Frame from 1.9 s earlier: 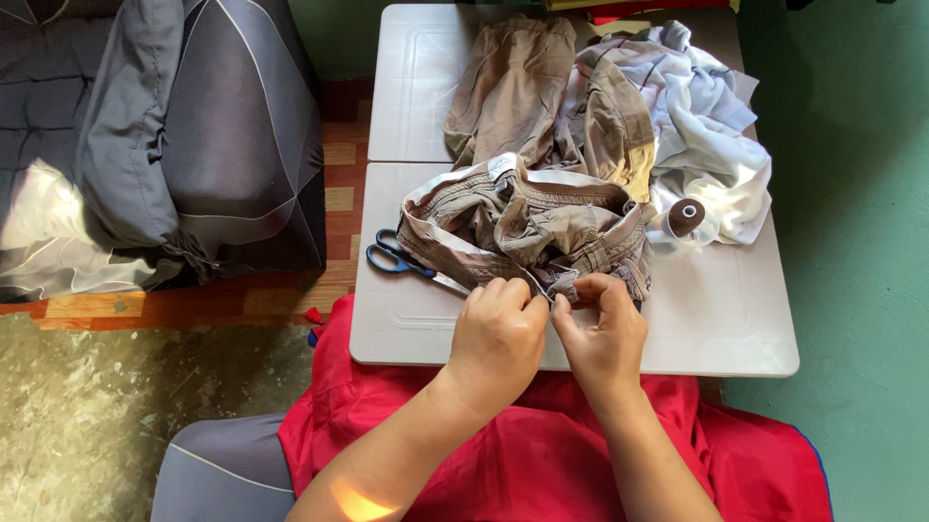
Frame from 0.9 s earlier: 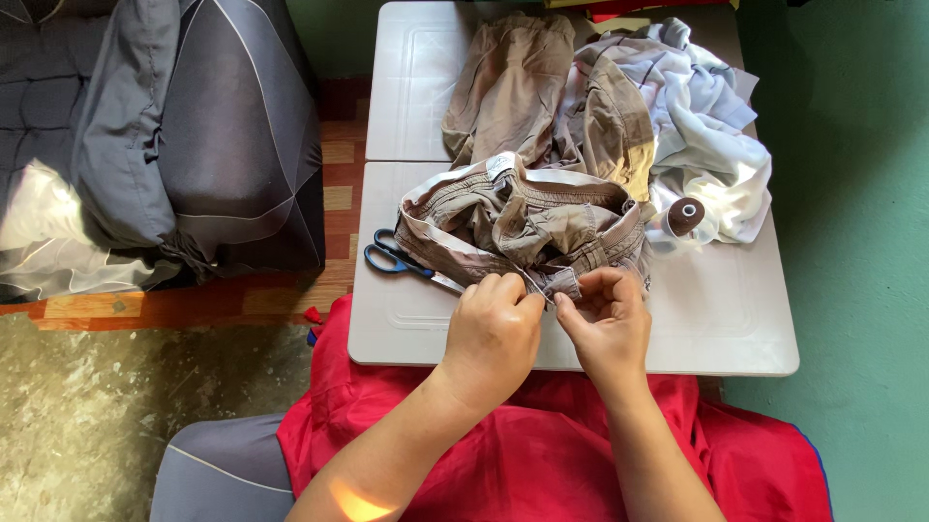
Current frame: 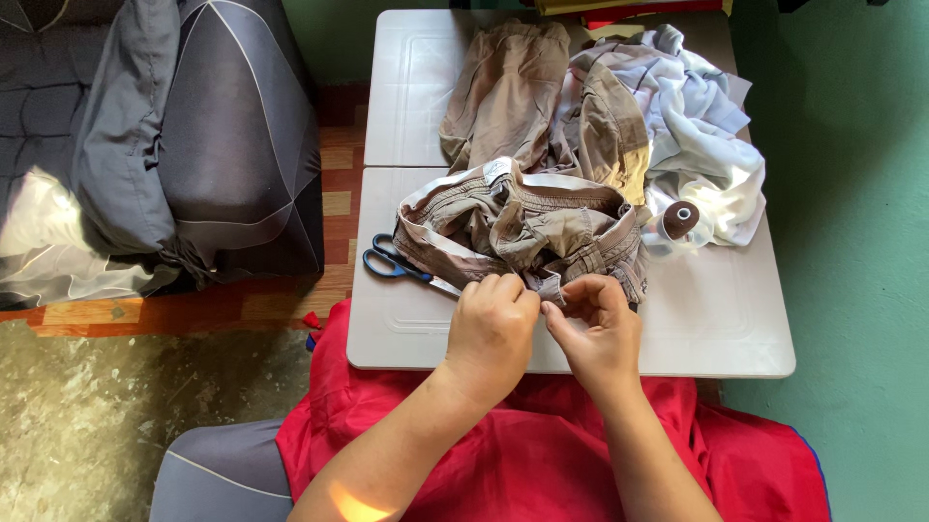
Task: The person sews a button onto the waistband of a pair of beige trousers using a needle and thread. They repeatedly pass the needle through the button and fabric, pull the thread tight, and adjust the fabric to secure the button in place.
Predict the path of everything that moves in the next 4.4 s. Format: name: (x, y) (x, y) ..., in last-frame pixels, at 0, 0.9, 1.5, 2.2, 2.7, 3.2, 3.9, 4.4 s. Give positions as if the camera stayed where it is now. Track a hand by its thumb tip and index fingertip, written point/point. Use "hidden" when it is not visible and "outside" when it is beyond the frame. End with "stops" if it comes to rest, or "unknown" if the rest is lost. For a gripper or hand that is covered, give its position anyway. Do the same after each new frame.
beige trousers: (531, 200) (531, 203) (531, 202) (531, 206) (532, 204) (532, 199) (533, 188) (530, 181)
left hand: (535, 311)/(531, 313) (517, 291)/(520, 280) (515, 297)/(528, 273) (516, 276)/(516, 256) (529, 284)/(531, 269) (529, 282)/(529, 277) (525, 279)/(524, 276) (524, 275)/(525, 267)
right hand: (547, 307)/(570, 289) (549, 294)/(539, 284) (555, 285)/(547, 273) (548, 284)/(550, 267) (545, 281)/(548, 272) (541, 284)/(540, 267) (534, 284)/(537, 259) (536, 278)/(538, 259)

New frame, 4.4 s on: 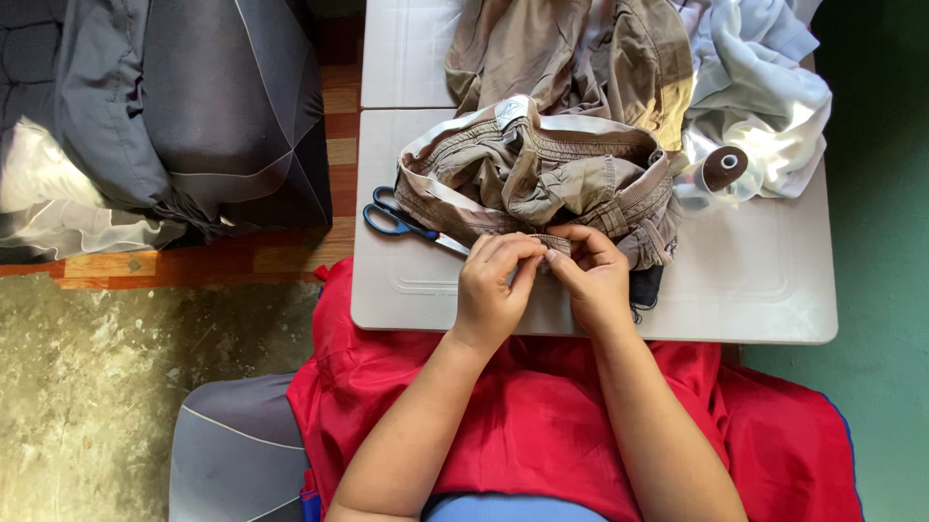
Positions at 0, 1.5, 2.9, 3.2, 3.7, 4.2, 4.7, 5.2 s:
beige trousers: (546, 144) (546, 162) stops
sewing needle with thread: hidden (532, 249) hidden hidden hidden hidden (508, 243) (460, 219)
left hand: (537, 254)/(537, 245) (537, 266)/(532, 265) (540, 260)/(537, 252) (546, 265)/(543, 256) (544, 258)/(538, 254) (550, 263)/(543, 261) (517, 245)/(515, 241) (455, 224)/(462, 217)
right hand: (551, 253)/(554, 232) (550, 270)/(550, 250) (552, 276)/(554, 252) (552, 275)/(552, 251) (551, 274)/(553, 254) (554, 270)/(552, 256) (554, 272)/(555, 247) (555, 272)/(556, 247)

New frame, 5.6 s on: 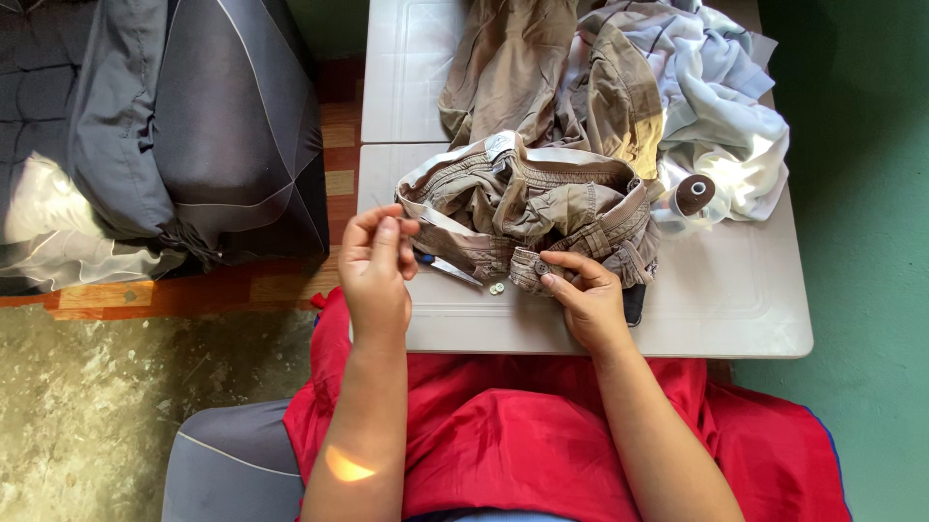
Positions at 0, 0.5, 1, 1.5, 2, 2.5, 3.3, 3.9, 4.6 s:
sewing needle with thread: (380, 206) (514, 241) (525, 249) (481, 237) hidden hidden hidden (479, 237) hidden
left hand: (391, 221)/(391, 211) (514, 270)/(517, 255) (528, 275)/(530, 262) (482, 258)/(484, 247) (434, 243)/(426, 215) (506, 266)/(510, 240) (516, 276)/(515, 270) (467, 257)/(470, 257) (500, 265)/(500, 244)

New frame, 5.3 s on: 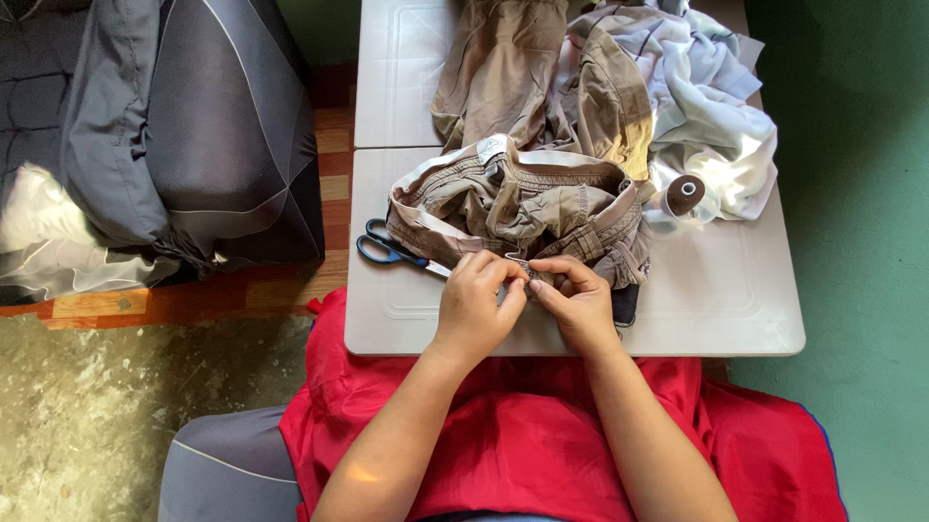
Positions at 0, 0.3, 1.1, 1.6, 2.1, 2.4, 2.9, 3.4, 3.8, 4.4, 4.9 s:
left hand: (519, 283)/(519, 279) (517, 282)/(517, 279) (514, 282)/(514, 279) (508, 276)/(510, 273) (511, 278)/(512, 274) (512, 279)/(513, 276) (489, 267)/(492, 258) (505, 294)/(505, 288) (512, 296)/(510, 290) (517, 295)/(510, 296) (523, 289)/(518, 292)
right hand: (533, 288)/(534, 266) (535, 290)/(533, 269) (537, 282)/(537, 262) (530, 296)/(527, 275) (532, 290)/(531, 270) (532, 290)/(528, 270) (537, 284)/(536, 258) (537, 281)/(537, 261) (537, 279)/(537, 261) (536, 278)/(543, 261) (538, 279)/(564, 253)

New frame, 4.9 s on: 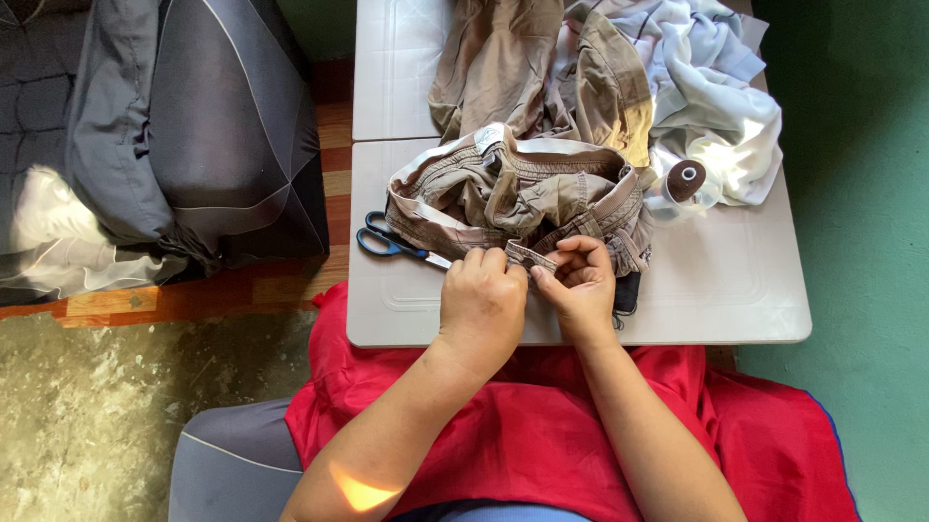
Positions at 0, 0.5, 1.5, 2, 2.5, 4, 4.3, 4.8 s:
left hand: (519, 283)/(513, 287) (526, 280)/(519, 282) (519, 276)/(520, 257) (504, 256)/(502, 243) (506, 259)/(502, 256) (510, 256)/(510, 251) (510, 248)/(510, 246) (517, 258)/(515, 254)
right hand: (536, 273)/(562, 246) (537, 277)/(563, 250) (538, 276)/(562, 258) (536, 277)/(558, 261) (535, 279)/(556, 265) (531, 285)/(528, 272) stops

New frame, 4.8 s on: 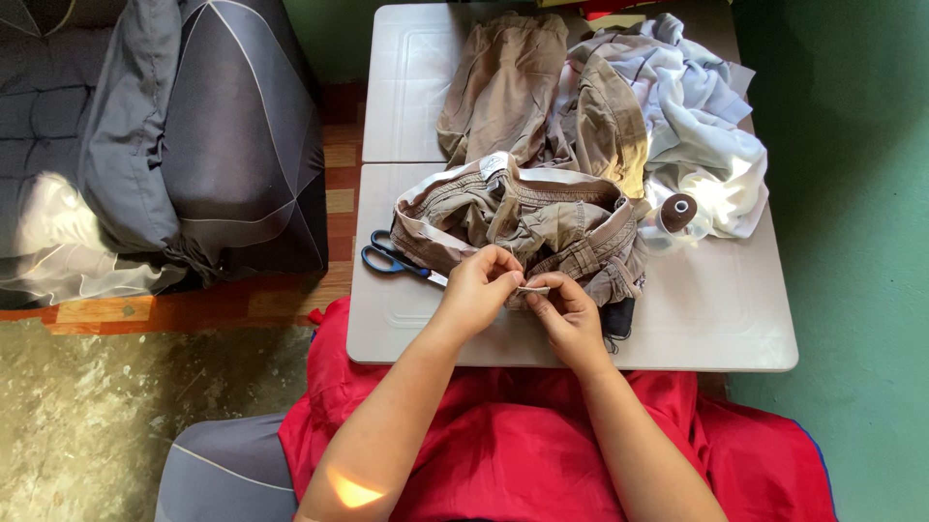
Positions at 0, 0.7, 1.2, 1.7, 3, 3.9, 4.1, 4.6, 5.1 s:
sewing needle with thread: hidden (429, 224) (357, 193) hidden (373, 201) (480, 238) (488, 237) hidden hidden
left hand: (517, 275)/(516, 271) (447, 221)/(450, 218) (375, 209)/(376, 204) (447, 234)/(450, 221) (417, 223)/(407, 203) (499, 268)/(494, 260) (516, 280)/(506, 263) (523, 280)/(514, 278) (478, 228)/(481, 228)

